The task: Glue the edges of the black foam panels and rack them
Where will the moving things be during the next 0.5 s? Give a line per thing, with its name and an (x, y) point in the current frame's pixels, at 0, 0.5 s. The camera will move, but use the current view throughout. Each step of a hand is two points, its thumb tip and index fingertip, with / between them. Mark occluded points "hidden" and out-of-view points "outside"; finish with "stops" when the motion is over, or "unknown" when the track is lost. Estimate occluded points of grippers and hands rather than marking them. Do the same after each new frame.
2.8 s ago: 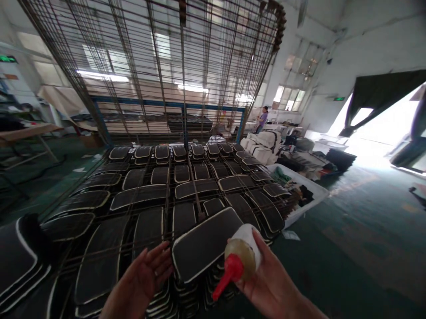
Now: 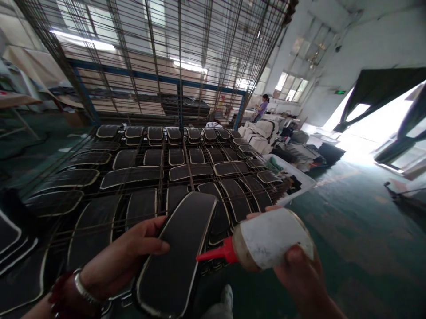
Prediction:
glue bottle with red nozzle: (268, 240) (284, 282)
black foam panel with pale edging: (178, 251) (178, 233)
left hand: (175, 248)/(187, 225) (175, 230)/(185, 210)
right hand: (290, 246)/(270, 211) outside/(294, 240)

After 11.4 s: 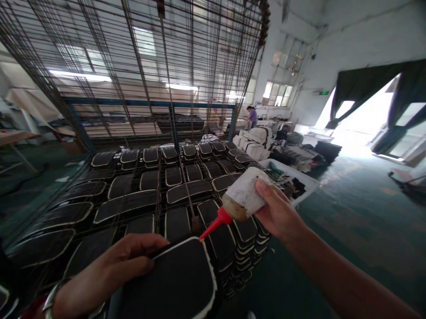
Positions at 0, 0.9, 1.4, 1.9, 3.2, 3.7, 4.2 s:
glue bottle with red nozzle: (244, 196) (254, 204) (253, 203) (251, 228) (268, 229) (259, 246) (250, 238)
black foam panel with pale edging: (172, 284) (162, 266) (171, 258) (167, 269) (167, 226) (171, 217) (170, 213)
left hand: (157, 266)/(174, 261) (155, 246)/(163, 232) (161, 245)/(166, 232) (164, 240)/(170, 231) (138, 229)/(127, 227) (142, 223)/(136, 220) (145, 221)/(137, 216)
right hand: (259, 181)/(250, 180) (268, 191)/(258, 189) (265, 191)/(261, 189) (266, 218)/(255, 207) (290, 238)/(276, 208) (282, 261)/(267, 222) (269, 235)/(257, 217)

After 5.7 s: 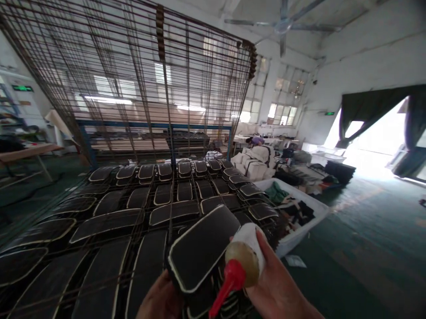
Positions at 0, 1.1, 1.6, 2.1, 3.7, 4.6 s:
glue bottle with red nozzle: (244, 256) (293, 217) (290, 218) (285, 228) (278, 260) (248, 239)
black foam panel with pale edging: hidden (214, 277) (214, 269) (214, 270) (191, 251) (214, 271)
right hand: (255, 230)/(238, 232) (311, 204)/(294, 202) (305, 209)/(296, 205) (300, 220)/(290, 214) (299, 265)/(279, 236) (257, 233)/(252, 218)

